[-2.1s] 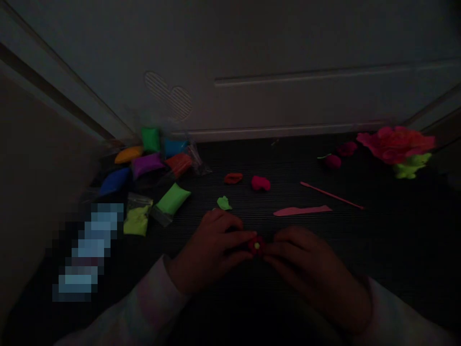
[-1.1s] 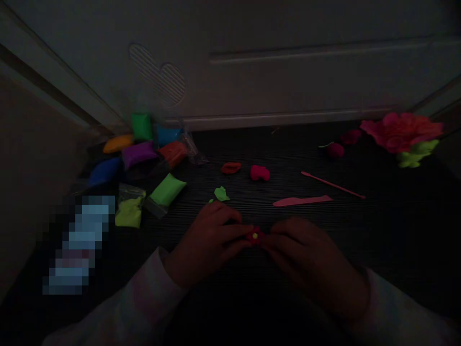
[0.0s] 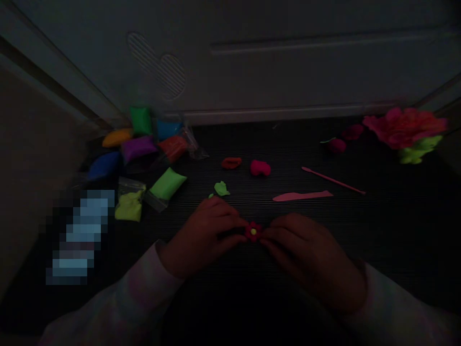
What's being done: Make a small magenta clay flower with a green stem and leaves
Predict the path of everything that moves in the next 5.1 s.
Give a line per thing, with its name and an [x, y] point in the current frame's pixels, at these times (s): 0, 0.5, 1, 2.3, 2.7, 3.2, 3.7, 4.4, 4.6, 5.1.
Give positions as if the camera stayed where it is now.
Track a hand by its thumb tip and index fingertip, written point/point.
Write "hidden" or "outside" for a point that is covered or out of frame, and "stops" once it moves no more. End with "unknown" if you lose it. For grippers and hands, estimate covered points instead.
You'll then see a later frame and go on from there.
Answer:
left hand: [246, 240]/[252, 230] [247, 240]/[254, 227] [247, 237]/[251, 229] [246, 239]/[250, 229] [247, 239]/[250, 229] [247, 239]/[250, 229] [250, 245]/[253, 219] [258, 250]/[256, 220] [258, 248]/[256, 224] [256, 245]/[257, 229]
right hand: [267, 245]/[260, 238] [267, 243]/[258, 237] [266, 242]/[258, 237] [266, 242]/[259, 234] [267, 241]/[258, 234] [264, 245]/[256, 234] [265, 244]/[259, 231] [269, 230]/[258, 225] [268, 229]/[256, 221] [267, 230]/[258, 228]

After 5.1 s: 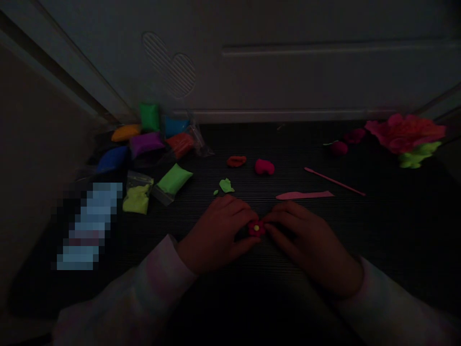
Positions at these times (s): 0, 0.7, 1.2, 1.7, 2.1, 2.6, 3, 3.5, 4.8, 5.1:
left hand: [258, 240]/[259, 225] [260, 241]/[260, 227] [253, 241]/[257, 225] [255, 244]/[256, 222] [248, 228]/[251, 227] [250, 227]/[252, 228] [253, 232]/[250, 220] [258, 243]/[262, 217] [249, 225]/[257, 222] [246, 233]/[257, 225]
right hand: [270, 226]/[261, 224] [269, 227]/[260, 225] [268, 238]/[260, 222] [267, 237]/[259, 223] [265, 236]/[259, 225] [265, 236]/[258, 226] [288, 215]/[281, 203] [296, 195]/[298, 179] [282, 258]/[266, 240] [283, 262]/[267, 244]

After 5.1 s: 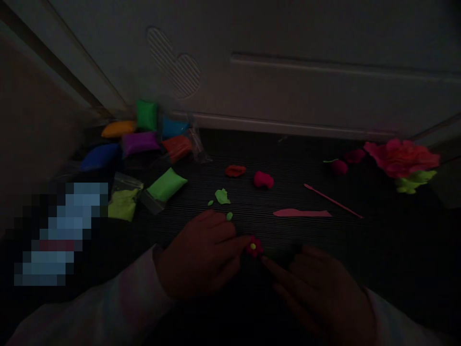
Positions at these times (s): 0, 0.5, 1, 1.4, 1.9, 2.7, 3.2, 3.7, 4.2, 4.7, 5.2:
small magenta clay flower with yellow center: [254, 247] [256, 248] [256, 247] [256, 249] [249, 231] stops
small green clay leaf piece: [230, 216] [230, 216] [230, 216] [230, 216] [230, 216] [230, 216] [230, 216] [230, 216] [230, 216] [227, 229] [174, 216]
left hand: [240, 252]/[253, 244] [247, 256]/[257, 246] [248, 257]/[257, 247] [248, 256]/[259, 244] [221, 209]/[221, 207] [207, 204]/[209, 200] [209, 208]/[211, 204] [214, 214]/[214, 208] [228, 223]/[230, 220] [219, 237]/[221, 234] [158, 236]/[165, 228]
right hand: [278, 287]/[262, 265] [275, 286]/[261, 264] [280, 289]/[266, 271] [282, 288]/[267, 270] [269, 256]/[263, 232] [246, 234]/[247, 211] [247, 224]/[251, 204] [255, 218]/[256, 199] [262, 216]/[260, 198] [257, 225]/[252, 213] [257, 227]/[251, 214]

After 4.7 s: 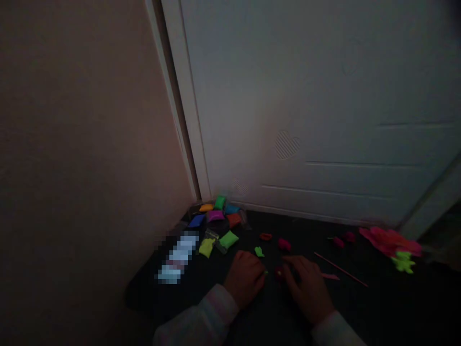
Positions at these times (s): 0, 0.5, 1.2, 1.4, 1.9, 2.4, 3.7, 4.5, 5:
pink plastic clay knife: [329, 276] [329, 276] [329, 276] [329, 276] [329, 276] [329, 276] [303, 268] [323, 285] [317, 314]
small green clay leaf piece: [266, 272] [240, 251] [278, 263] [279, 262] [290, 276] [301, 311] [309, 312] stops
left hand: [262, 271]/[263, 270] [241, 251]/[240, 252] [283, 267]/[280, 266] [283, 264]/[279, 265] [274, 254]/[279, 255] [268, 249]/[276, 252] [282, 267]/[286, 275] [309, 316]/[307, 315] [297, 302]/[302, 306]
right hand: [284, 267]/[280, 261] [283, 267]/[280, 260] [282, 266]/[276, 261] [283, 266]/[279, 264] [290, 280]/[286, 275] [309, 335]/[297, 304] [305, 276]/[304, 267] [321, 300]/[320, 288] [329, 337]/[313, 319]

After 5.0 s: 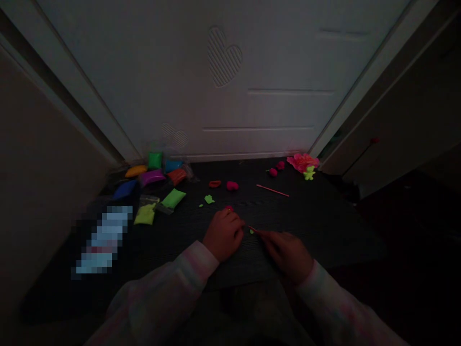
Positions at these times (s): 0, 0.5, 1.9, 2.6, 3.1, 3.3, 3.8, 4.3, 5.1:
pink plastic clay knife: [256, 231] [256, 232] [265, 209] [260, 204] stops
small green clay leaf piece: [251, 232] [251, 232] [251, 232] [244, 225] [238, 220] [236, 218] [237, 220] [240, 210] [232, 210]
left hand: [242, 230]/[246, 230] [229, 213]/[234, 214] [218, 204]/[223, 202] [228, 216]/[230, 215] [232, 216]/[234, 218] [231, 215]/[234, 218] [231, 216]/[233, 220] [204, 207]/[205, 206] [233, 212]/[236, 216]
right hand: [264, 241]/[254, 234] [265, 242]/[255, 235] [272, 221]/[267, 212] [251, 223]/[251, 223] [233, 214]/[232, 216] [233, 219]/[228, 214] [234, 222]/[231, 217] [238, 213]/[233, 208] [235, 215]/[228, 212]

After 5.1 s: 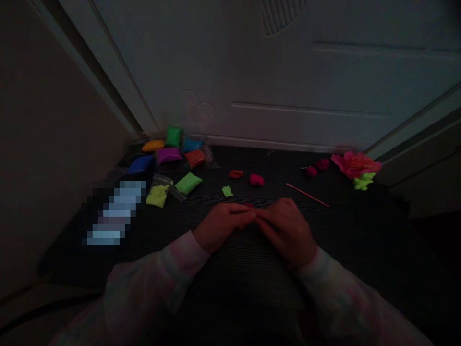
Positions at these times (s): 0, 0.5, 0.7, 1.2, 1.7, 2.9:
small green clay leaf piece: [253, 208] [247, 207] [246, 208] [250, 209] [248, 211] [242, 203]
left hand: [257, 216]/[258, 220] [252, 210]/[256, 206] [252, 211]/[256, 206] [254, 213]/[251, 212] [255, 224]/[254, 210] [246, 204]/[249, 198]
right hand: [258, 220]/[250, 214] [265, 216]/[259, 205] [267, 216]/[259, 207] [267, 214]/[260, 208] [273, 239]/[269, 234] [271, 210]/[267, 206]

